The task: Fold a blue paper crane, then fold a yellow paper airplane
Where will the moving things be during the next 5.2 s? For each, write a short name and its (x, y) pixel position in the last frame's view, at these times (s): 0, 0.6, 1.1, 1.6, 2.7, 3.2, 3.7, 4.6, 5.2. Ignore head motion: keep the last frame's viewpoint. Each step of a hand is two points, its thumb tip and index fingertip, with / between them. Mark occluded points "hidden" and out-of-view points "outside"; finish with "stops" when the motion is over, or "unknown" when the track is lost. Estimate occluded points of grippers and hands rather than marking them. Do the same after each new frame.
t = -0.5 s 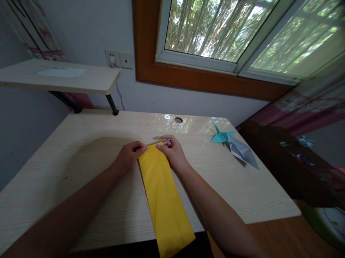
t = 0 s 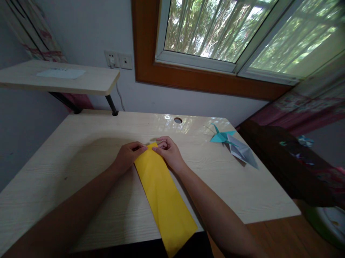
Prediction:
yellow sheet of paper: (160, 187) (160, 188) (159, 180) (157, 180) (145, 156) (146, 148) (148, 150) stops
left hand: (148, 148)/(146, 151) (148, 151)/(147, 152) (143, 146)/(142, 146) (142, 149)/(142, 148) (124, 135)/(123, 135) (121, 133)/(120, 134) (124, 135)/(123, 136) (144, 152)/(145, 142) (138, 149)/(134, 137)
right hand: (153, 148)/(157, 142) (149, 151)/(155, 149) (151, 152)/(156, 149) (151, 156)/(154, 154) (167, 151)/(170, 147) (184, 136)/(186, 136) (150, 160)/(145, 152) (150, 159)/(149, 145) (163, 160)/(162, 145)

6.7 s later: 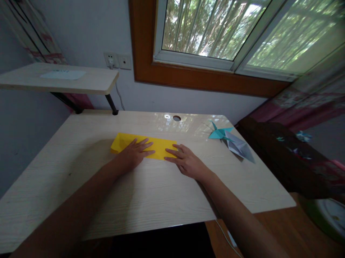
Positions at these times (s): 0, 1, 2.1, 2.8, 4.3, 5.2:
yellow sheet of paper: (146, 147) (146, 147) (147, 146) (152, 141) (144, 162) (149, 167)
left hand: (143, 154)/(154, 152) (142, 156)/(148, 154) (142, 148)/(146, 145) (134, 138)/(137, 133) (141, 142)/(140, 136) (147, 148)/(145, 139)
right hand: (177, 162)/(164, 159) (177, 163)/(170, 160) (177, 142)/(178, 137) (177, 133)/(182, 126) (152, 146)/(155, 137) (154, 142)/(157, 132)

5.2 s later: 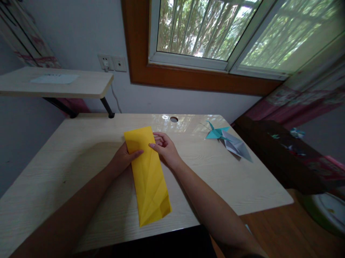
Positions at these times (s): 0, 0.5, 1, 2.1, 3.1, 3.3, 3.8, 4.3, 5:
yellow sheet of paper: (146, 171) (150, 178) (152, 185) (154, 183) (159, 181) (158, 181) (161, 180) stops
left hand: (144, 151)/(142, 142) (144, 151)/(138, 137) (138, 150)/(137, 142) (136, 145)/(133, 144) (139, 146)/(134, 143) (140, 150)/(139, 141) (138, 154)/(139, 142) (139, 155)/(138, 148) (139, 150)/(134, 147)
right hand: (151, 145)/(154, 135) (154, 138)/(155, 141) (153, 142)/(153, 145) (154, 140)/(156, 144) (156, 140)/(158, 141) stops

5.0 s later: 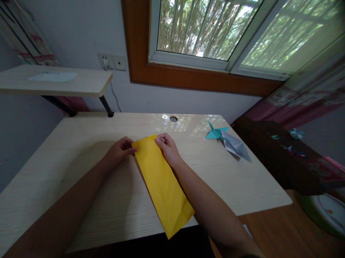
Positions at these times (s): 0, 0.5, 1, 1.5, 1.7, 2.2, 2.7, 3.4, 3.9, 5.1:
yellow sheet of paper: (160, 180) (158, 178) (157, 178) (153, 179) (154, 177) (152, 174) (150, 175) (143, 182) (142, 183) (144, 163)
left hand: (138, 149)/(133, 146) (138, 146)/(133, 144) (136, 142)/(132, 143) (133, 141)/(130, 138) (132, 141)/(129, 137) (140, 147)/(140, 142) (139, 143)/(139, 143) (132, 140)/(132, 140) (130, 138)/(132, 140) (136, 143)/(135, 144)
right hand: (156, 139)/(158, 140) (156, 139)/(158, 139) (156, 140)/(158, 135) (153, 141)/(157, 135) (151, 143)/(153, 140) (154, 140)/(156, 139) (152, 141)/(154, 140) (145, 149)/(144, 145) (144, 149)/(144, 146) (152, 141)/(151, 141)

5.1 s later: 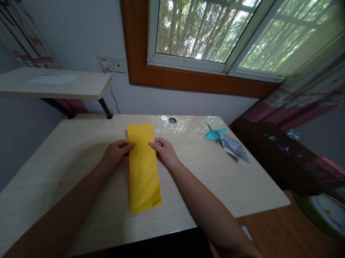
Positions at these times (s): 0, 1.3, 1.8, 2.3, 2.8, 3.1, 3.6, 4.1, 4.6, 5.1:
yellow sheet of paper: (143, 165) (148, 152) (154, 145) (142, 133) (141, 138) (146, 139) (149, 139) (140, 129) (146, 132) (148, 139)
left hand: (135, 145)/(134, 146) (138, 149)/(138, 149) (143, 158)/(141, 143) (136, 145)/(130, 134) (135, 144)/(132, 136) (140, 149)/(140, 144) (138, 149)/(136, 144) (125, 138)/(124, 133) (121, 142)/(114, 130) (142, 162)/(149, 156)
right hand: (150, 143)/(150, 143) (158, 138)/(158, 139) (167, 134)/(167, 136) (158, 139)/(160, 132) (150, 149)/(154, 134) (149, 150)/(154, 134) (149, 147)/(158, 130) (149, 149)/(148, 141) (158, 149)/(155, 145) (163, 163)/(155, 152)

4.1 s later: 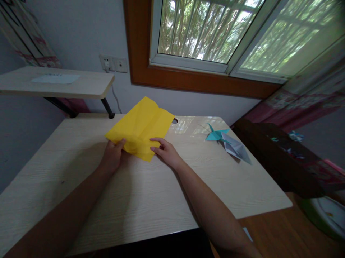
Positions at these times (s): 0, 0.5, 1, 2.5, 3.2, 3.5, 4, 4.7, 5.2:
yellow sheet of paper: (142, 129) (148, 132) (149, 139) (158, 145) (159, 145) (158, 144) (153, 142) (148, 139) (148, 139)
left hand: (127, 138)/(126, 133) (123, 141)/(116, 129) (144, 162)/(151, 156) (151, 178)/(157, 174) (150, 179)/(159, 176) (151, 175)/(159, 169) (151, 172)/(156, 160) (151, 167)/(154, 158) (150, 168)/(155, 158)
right hand: (151, 148)/(150, 141) (160, 149)/(156, 145) (165, 163)/(157, 152) (164, 157)/(166, 158) (165, 156)/(167, 156) (170, 154)/(169, 147) (161, 160)/(163, 159) (160, 154)/(167, 153) (173, 146)/(177, 146)

